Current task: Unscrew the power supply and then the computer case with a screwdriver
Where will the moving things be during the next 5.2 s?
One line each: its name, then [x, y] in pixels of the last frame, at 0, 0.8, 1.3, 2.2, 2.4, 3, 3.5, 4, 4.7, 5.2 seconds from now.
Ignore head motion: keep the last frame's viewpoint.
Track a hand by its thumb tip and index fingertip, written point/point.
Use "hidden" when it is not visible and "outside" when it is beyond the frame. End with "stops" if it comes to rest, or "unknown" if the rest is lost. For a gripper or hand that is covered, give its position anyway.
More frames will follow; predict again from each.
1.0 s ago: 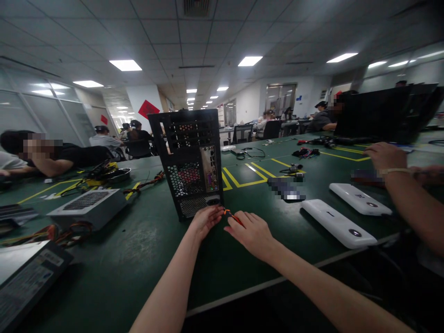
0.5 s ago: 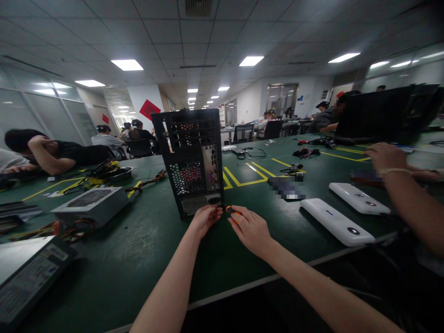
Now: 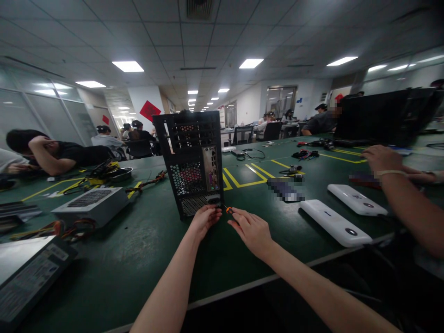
right hand: [234, 222]/[232, 217] [236, 225]/[229, 219] [234, 226]/[229, 222] [233, 230]/[228, 226] [233, 231]/[228, 227] [232, 234]/[228, 230] [233, 224]/[232, 220] [233, 224]/[232, 216] [234, 226]/[229, 219] [232, 230]/[227, 224]

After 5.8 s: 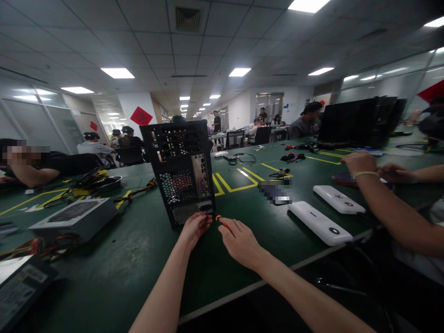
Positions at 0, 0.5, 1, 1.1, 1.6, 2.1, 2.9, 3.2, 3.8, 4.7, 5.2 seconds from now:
right hand: [225, 234]/[218, 228] [223, 233]/[221, 227] [221, 242]/[214, 235] [223, 237]/[217, 231] [225, 232]/[222, 225] [222, 239]/[215, 236] [223, 237]/[217, 231] [223, 233]/[220, 226] [225, 231]/[222, 224] [225, 235]/[219, 230] [224, 236]/[219, 232]

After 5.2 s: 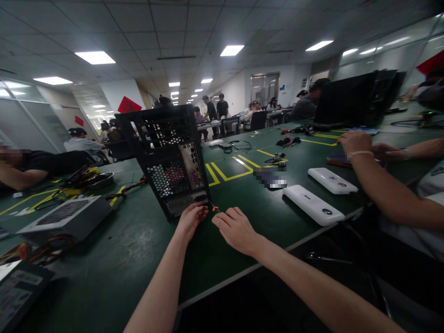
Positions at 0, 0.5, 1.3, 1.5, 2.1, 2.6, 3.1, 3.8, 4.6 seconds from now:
right hand: [219, 225]/[213, 222] [219, 225]/[218, 222] [217, 224]/[215, 217] [219, 227]/[217, 225] [215, 227]/[214, 221] [216, 223]/[215, 216] [216, 222]/[214, 217] [219, 218]/[219, 213] [219, 221]/[216, 216]

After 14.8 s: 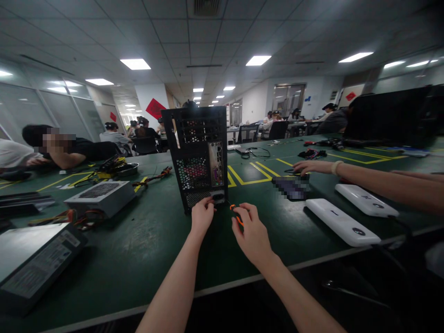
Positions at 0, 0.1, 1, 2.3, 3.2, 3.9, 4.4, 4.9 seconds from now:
right hand: [237, 218]/[235, 211] [237, 221]/[233, 212] [236, 223]/[233, 214] [237, 224]/[236, 215] [236, 218]/[235, 214] [229, 213]/[231, 216] stops

